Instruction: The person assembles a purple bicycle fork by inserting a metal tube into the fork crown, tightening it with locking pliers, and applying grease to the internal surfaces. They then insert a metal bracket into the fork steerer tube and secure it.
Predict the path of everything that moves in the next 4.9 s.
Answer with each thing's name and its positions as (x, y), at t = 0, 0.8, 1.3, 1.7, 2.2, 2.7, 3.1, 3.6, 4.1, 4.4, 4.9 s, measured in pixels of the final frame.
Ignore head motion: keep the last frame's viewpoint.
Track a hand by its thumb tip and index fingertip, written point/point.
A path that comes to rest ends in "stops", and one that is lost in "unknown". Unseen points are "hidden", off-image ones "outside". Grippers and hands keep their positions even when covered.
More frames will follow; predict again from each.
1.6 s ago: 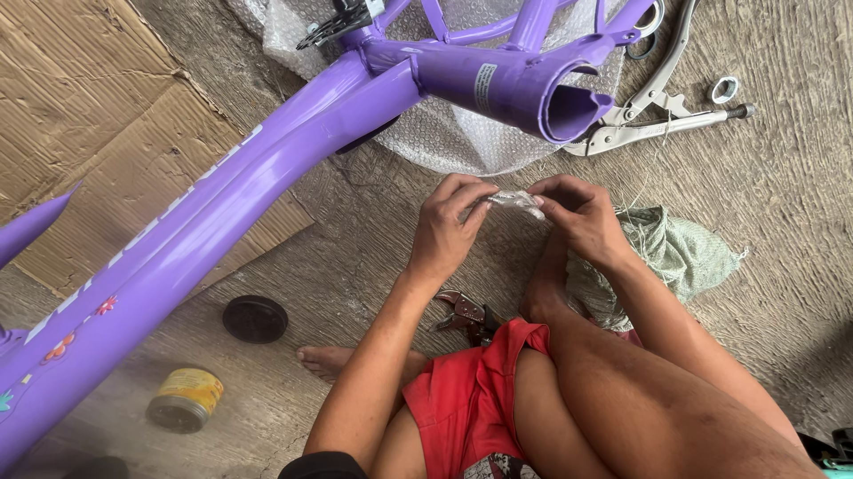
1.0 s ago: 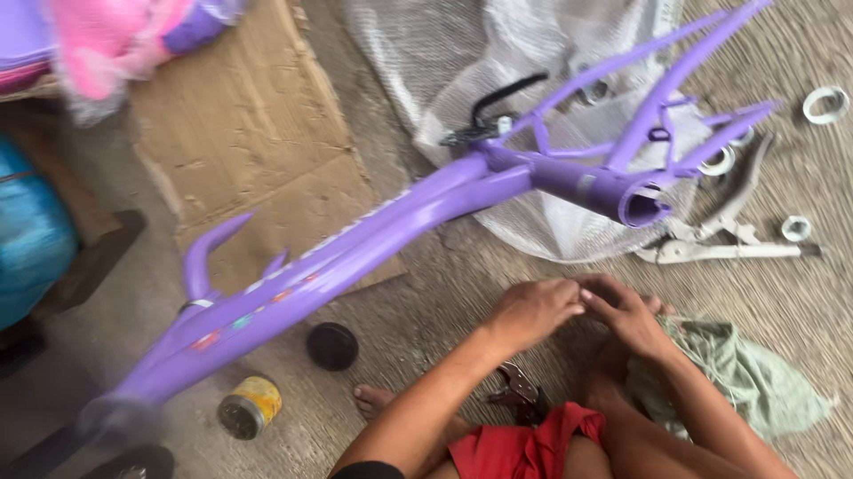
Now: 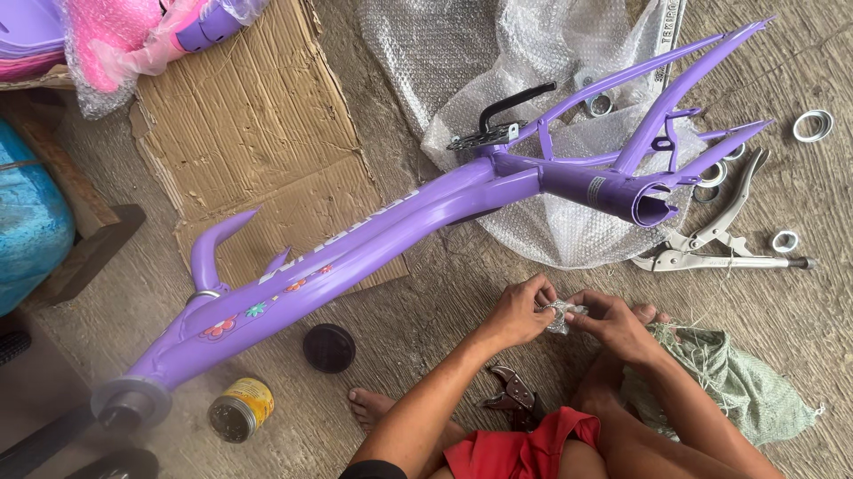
purple bicycle frame with fork: (429, 210) (429, 210) (429, 210) (421, 206) (444, 192) (454, 169) (444, 141) (429, 156) (424, 162) (430, 186) (422, 193)
small clear plastic parts bag: (561, 314) (551, 321) (531, 320) stops
left hand: (553, 312)/(549, 300) (533, 323)/(536, 302) (329, 375)/(321, 358) (255, 337)/(214, 289) (311, 299)/(225, 268) (315, 239)/(319, 251) (284, 216)/(301, 244) (273, 228)/(194, 191) (265, 244)/(209, 204) (289, 259)/(231, 201) (280, 260)/(255, 240)
right hand: (562, 315)/(561, 307) (560, 320)/(555, 309) (559, 304)/(542, 271) (473, 203)/(455, 154) (492, 182)/(481, 142) (471, 172)/(464, 141) (467, 164)/(468, 117) (468, 158)/(461, 139) (465, 166)/(457, 140) (463, 181)/(455, 160) (461, 185)/(455, 165)

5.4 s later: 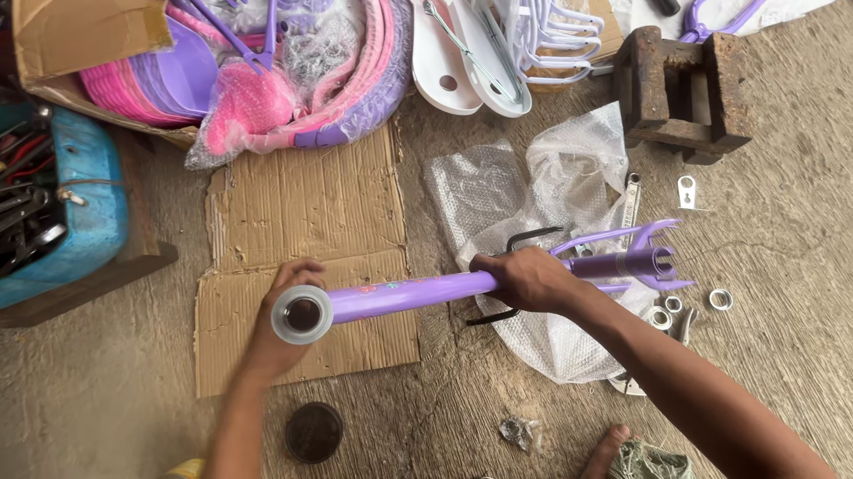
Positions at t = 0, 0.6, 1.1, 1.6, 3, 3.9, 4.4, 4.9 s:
purple bicycle frame with fork: (446, 286) (446, 283) (455, 279) (458, 285) (416, 322) hidden hidden hidden
left hand: (331, 316)/(324, 302) (328, 315)/(324, 282) (331, 296)/(323, 270) (345, 303)/(330, 288) (274, 326)/(245, 317) unknown
right hand: (480, 289)/(478, 274) (481, 285)/(481, 273) (484, 285)/(481, 270) (486, 290)/(482, 272) (620, 395)/(623, 375) unknown

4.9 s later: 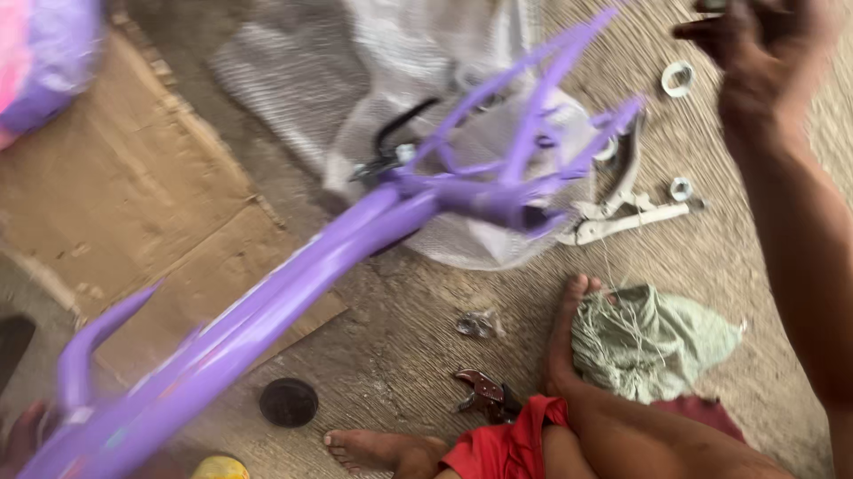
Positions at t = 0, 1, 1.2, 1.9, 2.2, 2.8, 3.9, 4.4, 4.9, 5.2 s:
slotted metal bracket: hidden outside outside (243, 413) (142, 451) (131, 429) outside (168, 470) (82, 435) (88, 410)
right hand: (740, 14)/outside outside outside (317, 397)/(287, 364) (167, 446)/(168, 431) outside/(17, 475) outside (134, 424)/(118, 416) (126, 409)/(157, 418) (126, 398)/(154, 406)

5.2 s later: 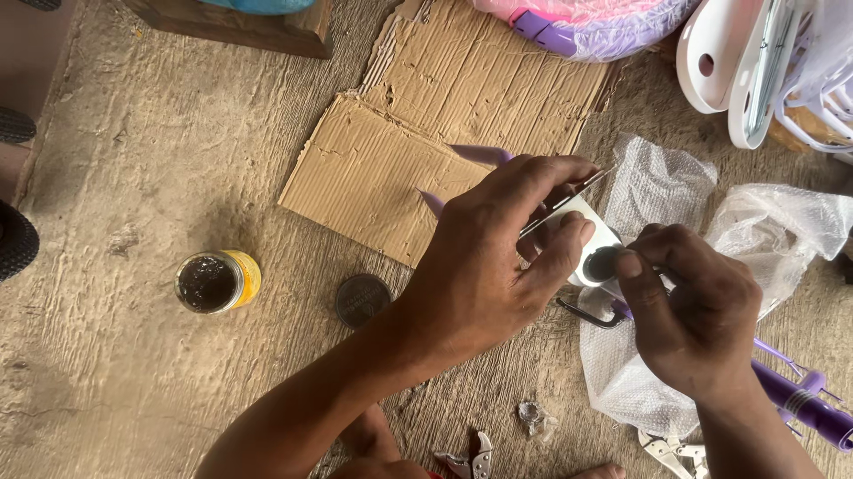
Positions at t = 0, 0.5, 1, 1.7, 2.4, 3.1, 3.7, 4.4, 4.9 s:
purple bicycle frame with fork: (780, 390) (780, 390) (724, 356) (713, 357) (709, 325) (595, 291) (626, 293) (672, 297) (645, 274)
slotted metal bracket: (576, 226) (572, 225) (574, 224) (563, 224) (533, 220) (367, 224) (413, 220) (466, 214) (536, 224)
silver headset lock nut: outside outside outside outside outside outside outside (623, 430) (620, 274)
left hand: (586, 226)/(586, 177) (578, 226)/(579, 177) (573, 233)/(581, 174) (580, 244)/(583, 178) (557, 235)/(597, 203) (333, 216)/(384, 177) unknown
right hand: (629, 256)/(626, 275) (628, 268)/(623, 234) (631, 273)/(614, 232) (623, 271)/(618, 230) (586, 271)/(584, 232) (611, 475)/(608, 444) outside (591, 446)/(597, 425) (591, 296)/(592, 252)

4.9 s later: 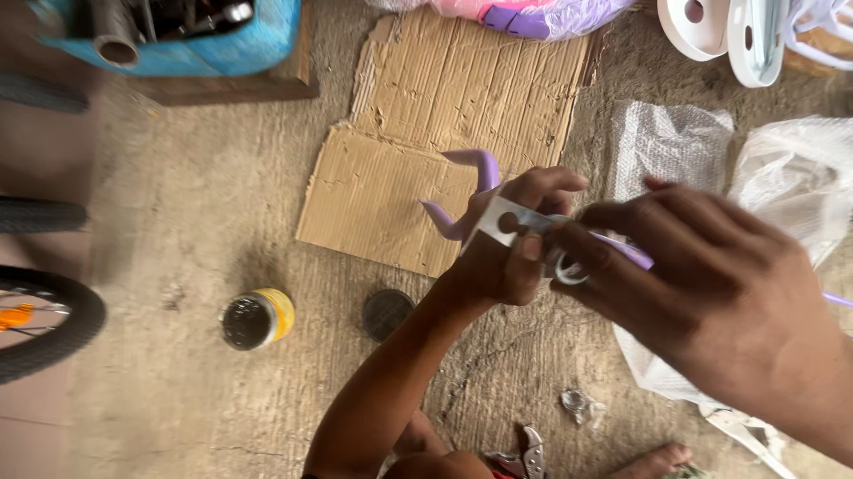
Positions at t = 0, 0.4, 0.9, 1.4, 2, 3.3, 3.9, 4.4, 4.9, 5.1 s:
purple bicycle frame with fork: (629, 253) (620, 278) (624, 278) (677, 259) (631, 280) (614, 282) (627, 315) (634, 318) (625, 315) (625, 286)
slotted metal bracket: (510, 222) (531, 224) (532, 229) (543, 228) (545, 224) (546, 214) (564, 208) stops
silver headset lock nut: (570, 266) (603, 264) (616, 265) (610, 276) (622, 272) (623, 266) (653, 268) (652, 267) (662, 262) (661, 261)
left hand: (538, 225)/(578, 182) (552, 233)/(595, 187) (553, 249)/(595, 180) (550, 247)/(576, 213) (552, 237)/(580, 212) (552, 225)/(579, 205) (563, 228)/(600, 205) (565, 229)/(600, 204) (566, 226)/(598, 206) (567, 225)/(600, 199)
right hand: (574, 285)/(564, 242) (605, 299)/(604, 247) (614, 300)/(605, 246) (618, 303)/(603, 254) (606, 304)/(630, 247) (592, 283)/(670, 250) (609, 291)/(672, 238) (614, 288)/(685, 245) (620, 288)/(682, 247) (616, 279)/(676, 249)

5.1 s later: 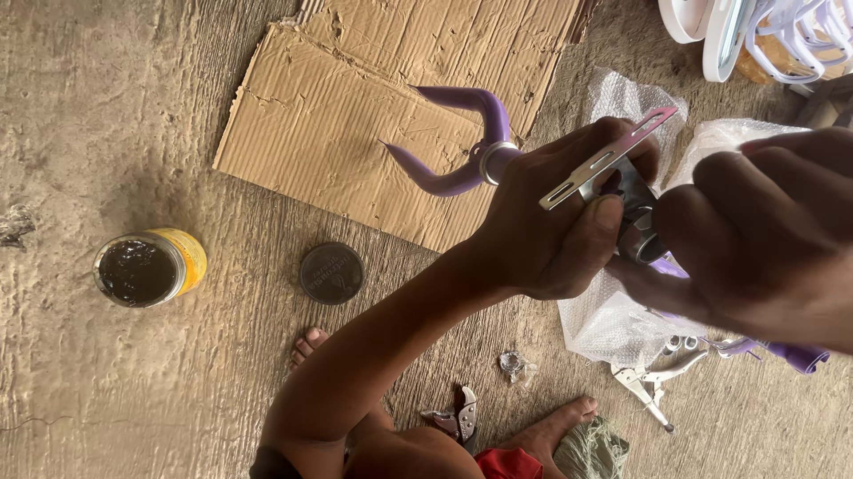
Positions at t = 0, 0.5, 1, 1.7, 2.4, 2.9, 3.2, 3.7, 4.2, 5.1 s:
purple bicycle frame with fork: (669, 270) (671, 287) (655, 277) (633, 280) (631, 282) (629, 283) (630, 281) (680, 267) (676, 263) (670, 285)
slotted metal bracket: (613, 170) (637, 157) (640, 161) (633, 165) (633, 166) (633, 166) (631, 166) (619, 167) stops
silver headset lock nut: (645, 239) (681, 250) (717, 260) (664, 245) (662, 242) (664, 242) (660, 239) (648, 239) (643, 237) (656, 236)
left hand: (618, 193)/(646, 167) (634, 196)/(660, 167) (631, 196)/(665, 174) (632, 198)/(653, 178) (633, 196)/(651, 183) (630, 196)/(655, 175) (627, 196)/(656, 173) (621, 196)/(643, 182) (618, 196)/(645, 175) (621, 200)/(647, 182)
right hand: (620, 256)/(701, 232) (627, 255)/(665, 200) (710, 289)/(730, 213) (685, 288)/(668, 204) (672, 283)/(667, 199) (666, 288)/(683, 200) (645, 281)/(675, 202) (628, 266)/(695, 241) (627, 275)/(674, 224) (639, 277)/(657, 194)

